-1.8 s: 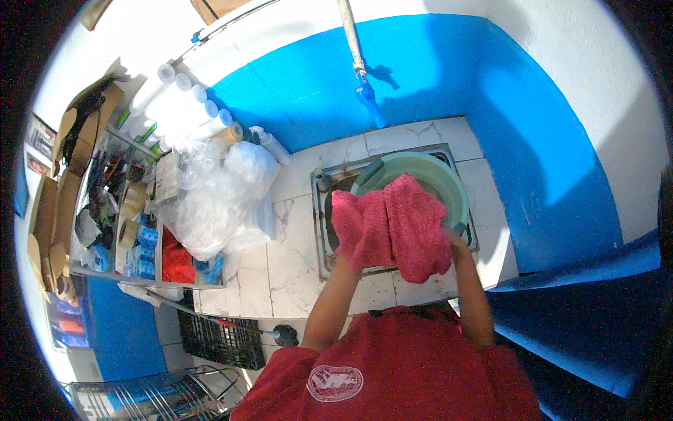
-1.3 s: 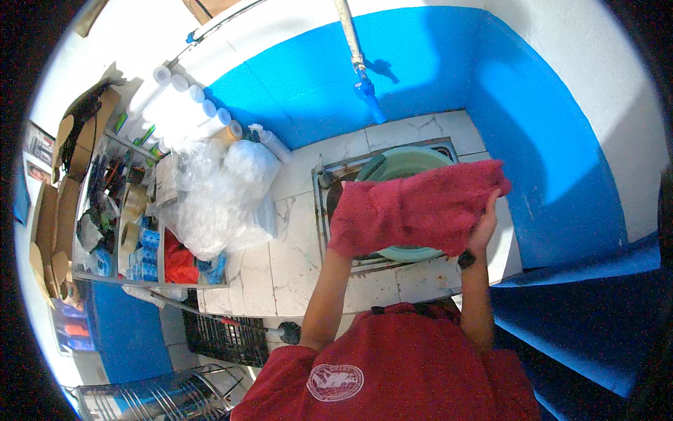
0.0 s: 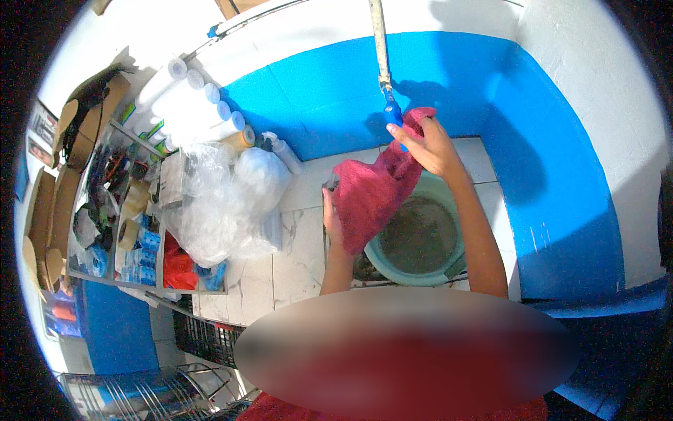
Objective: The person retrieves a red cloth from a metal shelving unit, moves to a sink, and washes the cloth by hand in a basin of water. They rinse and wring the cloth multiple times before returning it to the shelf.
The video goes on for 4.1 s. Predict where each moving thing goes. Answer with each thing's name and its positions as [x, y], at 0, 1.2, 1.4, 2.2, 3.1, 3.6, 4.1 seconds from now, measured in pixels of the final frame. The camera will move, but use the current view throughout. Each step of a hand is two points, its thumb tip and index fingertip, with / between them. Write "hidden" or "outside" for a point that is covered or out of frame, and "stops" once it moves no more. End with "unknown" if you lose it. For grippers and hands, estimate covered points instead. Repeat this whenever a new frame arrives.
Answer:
red cloth: [376, 187] [403, 197] [399, 192] [396, 194] [410, 196] [425, 187] [455, 202]
left hand: [319, 190]/[357, 175] [329, 191]/[352, 185] [326, 189]/[353, 182] [323, 189]/[346, 182] [375, 194]/[379, 189] [390, 153]/[368, 143] [408, 122]/[386, 107]
right hand: [394, 123]/[412, 131] [454, 174]/[454, 164] [448, 173]/[448, 165] [448, 177]/[447, 169] [436, 186]/[436, 175] [451, 185]/[451, 170] [451, 208]/[451, 191]

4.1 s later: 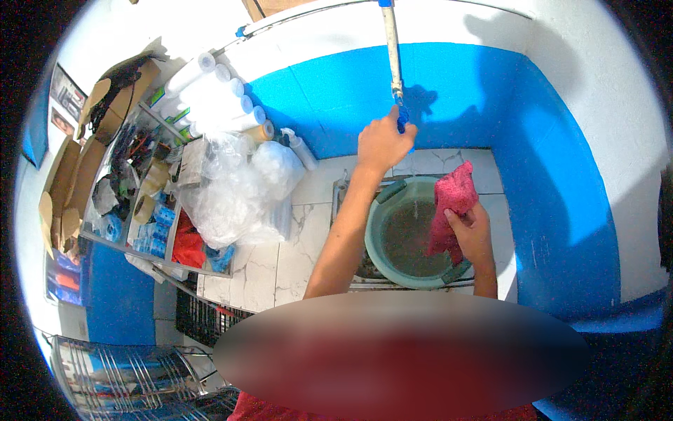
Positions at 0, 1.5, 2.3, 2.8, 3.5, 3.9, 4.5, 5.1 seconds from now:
red cloth: [452, 205] [413, 206] [436, 231] [426, 214] [411, 247] [424, 239] [437, 219] [431, 225]
left hand: [412, 126]/[395, 112] [427, 188]/[416, 199] [452, 231]/[442, 223] [441, 205]/[426, 207] [428, 239]/[421, 246] [427, 247]/[422, 243] [446, 212]/[436, 214] [423, 206]/[422, 217]
right hand: [448, 210]/[449, 194] [430, 227]/[418, 222] [449, 220]/[424, 210] [431, 202]/[415, 202] [390, 276]/[386, 270] [396, 264]/[393, 256] [447, 214]/[430, 207] [443, 212]/[437, 196]

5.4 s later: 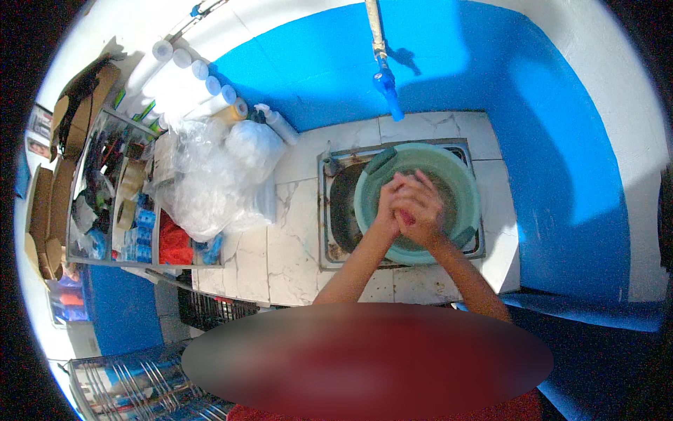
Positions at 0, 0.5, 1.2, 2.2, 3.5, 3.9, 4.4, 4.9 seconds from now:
red cloth: [408, 216] [423, 219] [422, 215] [271, 294] [165, 280] [178, 272] [150, 283] [167, 293]
left hand: [403, 181]/[407, 182] [435, 229]/[421, 228] [427, 211]/[424, 206] [257, 280]/[263, 284] [191, 285]/[195, 277] [201, 284]/[211, 277] [165, 290]/[164, 275] [173, 299]/[168, 286]
right hand: [396, 208]/[394, 202] [396, 261]/[397, 256] [404, 240]/[395, 221] [281, 300]/[266, 294] [170, 281]/[157, 274] [185, 278]/[176, 276] [154, 285]/[142, 276] [166, 287]/[153, 283]

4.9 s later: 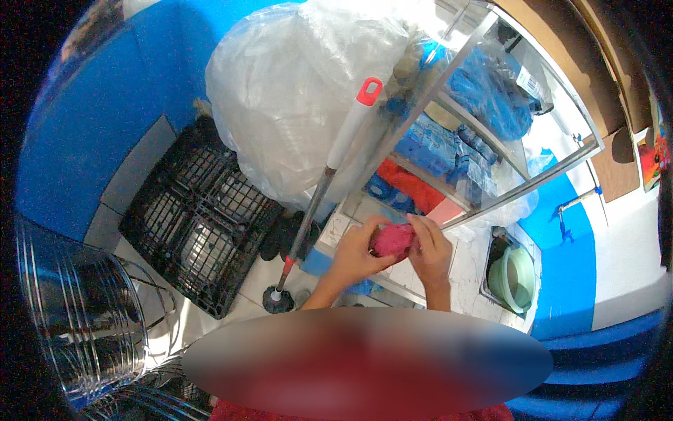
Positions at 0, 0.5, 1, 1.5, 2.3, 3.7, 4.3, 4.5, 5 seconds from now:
red cloth: [393, 241] [394, 257] [395, 244] [378, 244] [393, 254] [485, 197] [502, 122] [464, 158] [490, 165]
left hand: [395, 256]/[386, 230] [400, 271]/[395, 239] [381, 228]/[383, 225] [332, 213]/[335, 209] [420, 276]/[429, 269] [453, 217]/[445, 176] [494, 134]/[482, 97] [460, 165]/[453, 131] [459, 144]/[467, 97]
right hand: [418, 236]/[410, 217] [400, 242]/[400, 234] [409, 250]/[410, 240] [437, 238]/[438, 244] [399, 266]/[397, 248] [471, 215]/[482, 205] [502, 140]/[521, 130] [468, 174]/[487, 158] [477, 162]/[496, 153]

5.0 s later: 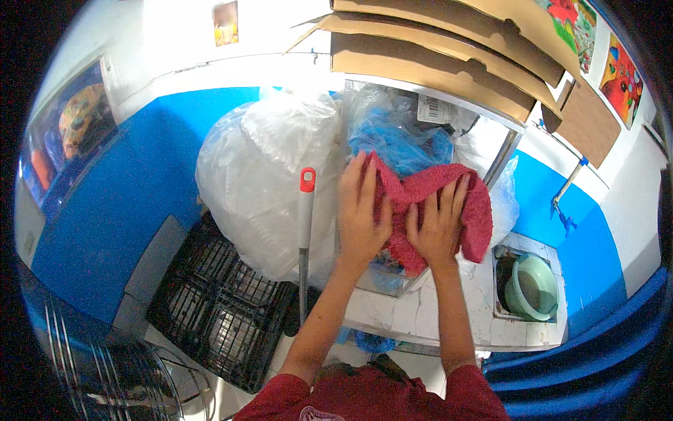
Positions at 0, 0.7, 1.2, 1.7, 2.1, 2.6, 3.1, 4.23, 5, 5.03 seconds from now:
red cloth: [421, 205] [407, 204] [431, 162] [418, 207] [430, 166] [368, 202] [373, 162] [339, 181] [361, 181] [359, 180]
left hand: [383, 200]/[368, 160] [362, 187]/[346, 169] [416, 158]/[375, 118] [420, 210]/[410, 172] [417, 168]/[399, 122] [373, 225]/[349, 193] [382, 228]/[361, 186] [322, 214]/[343, 189] [377, 183]/[371, 155] [376, 181]/[368, 151]
right hand: [414, 207]/[429, 190] [419, 237]/[416, 207] [438, 171]/[458, 138] [427, 219]/[426, 194] [445, 169]/[450, 135] [375, 211]/[368, 187] [373, 148]/[357, 122] [325, 184]/[309, 164] [349, 230]/[330, 215] [351, 229]/[333, 213]

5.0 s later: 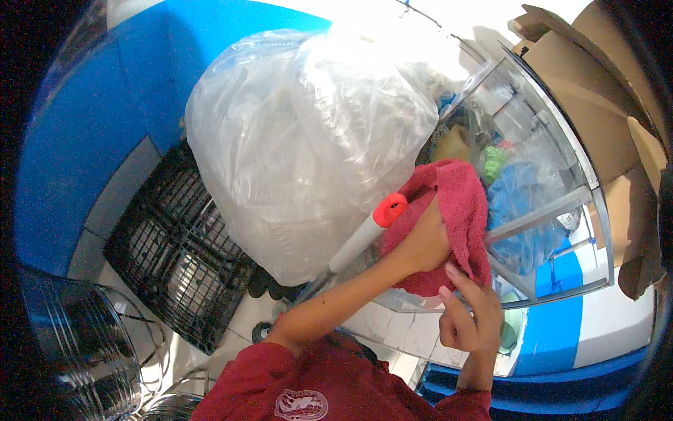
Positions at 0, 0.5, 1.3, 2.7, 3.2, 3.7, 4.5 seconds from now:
red cloth: [447, 223] [465, 151] [472, 105] [489, 121] [490, 144] [489, 138] [475, 101]
left hand: [468, 237]/[472, 194] [494, 139]/[493, 131] [506, 87]/[507, 81] [528, 103]/[534, 86] [517, 149]/[524, 131] [527, 154]/[539, 132] [509, 79]/[511, 78]
right hand: [436, 303]/[430, 288] [435, 309]/[424, 302] [478, 201]/[468, 177] [487, 239]/[479, 215] [487, 242]/[477, 220] [489, 238]/[479, 214] [473, 226]/[468, 204]

